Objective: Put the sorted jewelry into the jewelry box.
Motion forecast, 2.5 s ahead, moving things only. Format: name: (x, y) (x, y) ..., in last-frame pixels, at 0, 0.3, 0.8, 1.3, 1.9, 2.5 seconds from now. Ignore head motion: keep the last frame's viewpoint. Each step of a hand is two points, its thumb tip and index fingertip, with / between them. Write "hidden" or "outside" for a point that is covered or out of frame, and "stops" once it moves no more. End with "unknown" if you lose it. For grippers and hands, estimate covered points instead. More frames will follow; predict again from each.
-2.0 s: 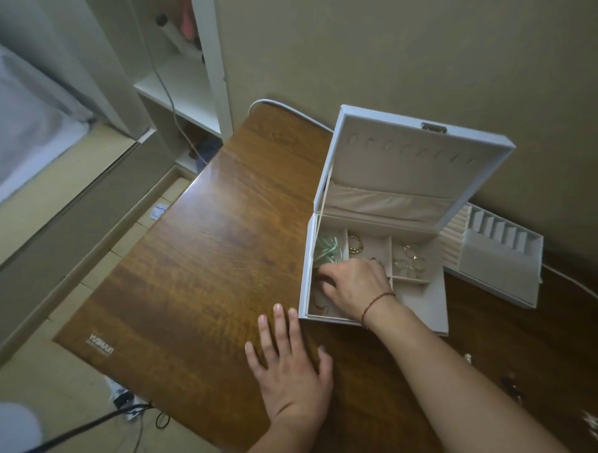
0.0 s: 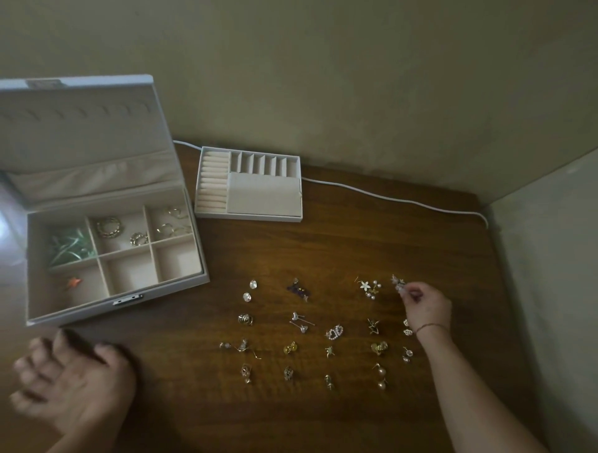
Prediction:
white flower and pearl earrings: (370, 289) (370, 289) (370, 289) (369, 288) (353, 268) (90, 262)

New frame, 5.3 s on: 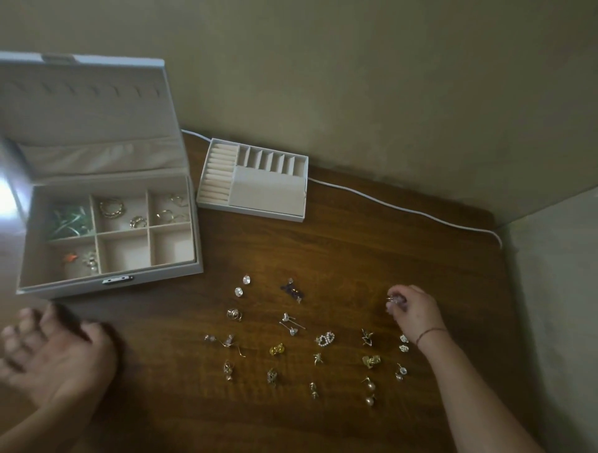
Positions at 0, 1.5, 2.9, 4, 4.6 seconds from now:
pale translucent bead earrings: (397, 300) (105, 238) stops
dark link earrings: (292, 290) (292, 290) (290, 290) (160, 240) (147, 232)
left hand: (105, 315)/(74, 302) (91, 324)/(69, 312) (84, 324)/(56, 310) (90, 324)/(68, 313) (91, 324)/(69, 311)
right hand: (388, 303)/(384, 293) (135, 275)/(157, 219) (278, 285)/(292, 272) (165, 237)/(163, 235) (161, 236)/(168, 228)

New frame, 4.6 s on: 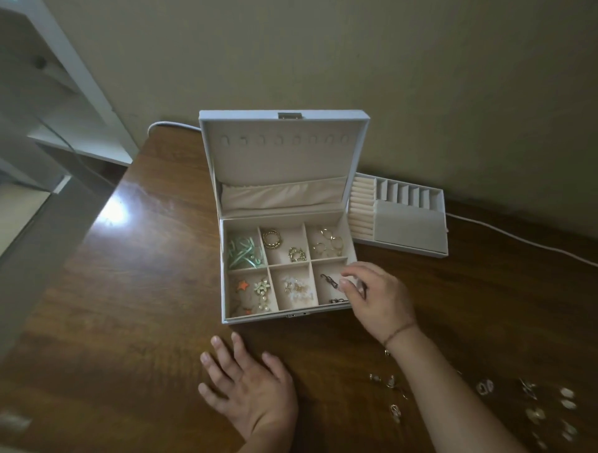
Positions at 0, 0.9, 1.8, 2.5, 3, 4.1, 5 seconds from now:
white hinged jewelry box: (284, 225) (274, 203) stops
white divided insert tray: (397, 214) (397, 214) (413, 238) (481, 263) (438, 262) (428, 264) (428, 264)
beige tray cover flap: (409, 226) (409, 226) (425, 251) (404, 257) (377, 259) (373, 265) (373, 265)
pearl heart earring: (489, 386) (489, 386) (489, 386) (489, 386) (489, 386) (495, 344) (422, 260)
left hand: (267, 354)/(238, 337) (274, 357)/(240, 338) (419, 306)/(430, 268) (419, 286)/(399, 265) (377, 271)/(377, 276) (358, 341)/(343, 323) (357, 341)/(342, 324)
right hand: (343, 277)/(341, 267) (320, 295)/(329, 273) (469, 260)/(468, 265) (447, 292)/(425, 269) (470, 305)/(484, 299) (493, 345)/(491, 340) (489, 395)/(475, 384)

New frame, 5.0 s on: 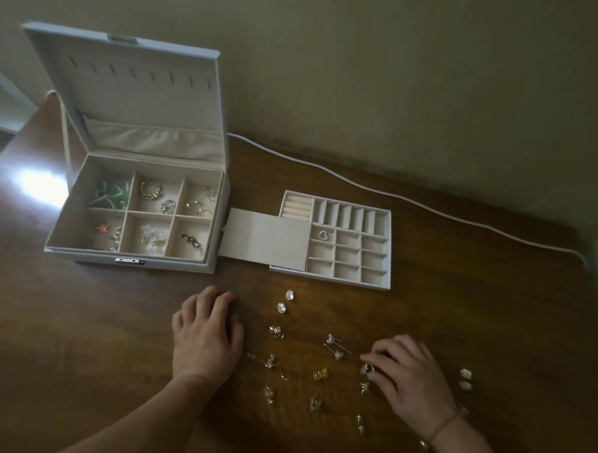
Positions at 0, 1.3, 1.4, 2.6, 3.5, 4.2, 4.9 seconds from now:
pearl heart earring: (367, 369) (323, 237) stops
silver long-pin earring: (338, 354) (336, 348) (339, 349) (352, 242) stops
silver long-pin earring: (332, 340) (332, 340) (332, 340) (331, 336) (347, 236) stops
small metallic hoop earrings: (276, 332) (276, 332) (276, 332) (276, 332) (276, 332) (277, 332) (384, 242)
right hand: (371, 374)/(362, 363) (339, 360)/(334, 351) (344, 360)/(337, 349) (332, 341)/(332, 336) (351, 233)/(347, 233) (274, 343)/(269, 325) (377, 242)/(375, 239)

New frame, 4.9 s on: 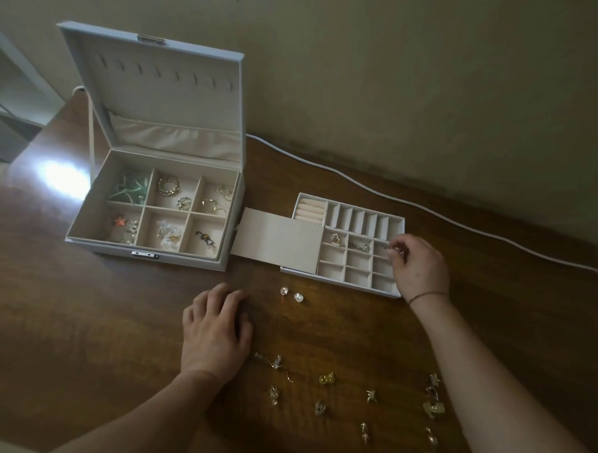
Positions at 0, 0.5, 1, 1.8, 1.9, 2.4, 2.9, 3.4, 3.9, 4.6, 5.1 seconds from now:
small metallic hoop earrings: (397, 249) (382, 253) stops
dangling hook earrings: (276, 362) (276, 362) (276, 365) (341, 252) (338, 251) (338, 255) (332, 252) stops
metal star earrings: (434, 385) (434, 385) (434, 385) (434, 385) (434, 385) (434, 385) (434, 385) (434, 385) (434, 385) (438, 354) (356, 259)
right hand: (390, 249)/(388, 246) (394, 252)/(394, 249) (270, 379)/(270, 359) (348, 259)/(345, 256) (345, 254)/(340, 251) (348, 259)/(332, 247) (382, 331)/(373, 318) (321, 384)/(307, 369) (373, 368)/(373, 348) (425, 352)/(425, 341) (361, 261)/(355, 249)

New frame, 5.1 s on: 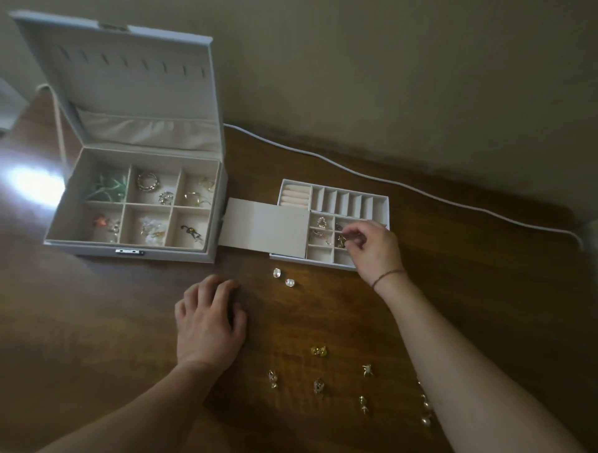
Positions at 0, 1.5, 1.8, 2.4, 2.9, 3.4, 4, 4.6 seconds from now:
white rose stud earrings: (467, 361) (467, 361) (467, 361) (467, 361) (467, 361) (467, 361) (464, 363) (449, 348)
right hand: (348, 241)/(342, 230) (355, 242)/(346, 235) (351, 240)/(349, 240) (335, 246)/(331, 244) (323, 252)/(323, 242) (483, 366)/(489, 330) (455, 362)/(447, 351) (439, 348)/(434, 336)

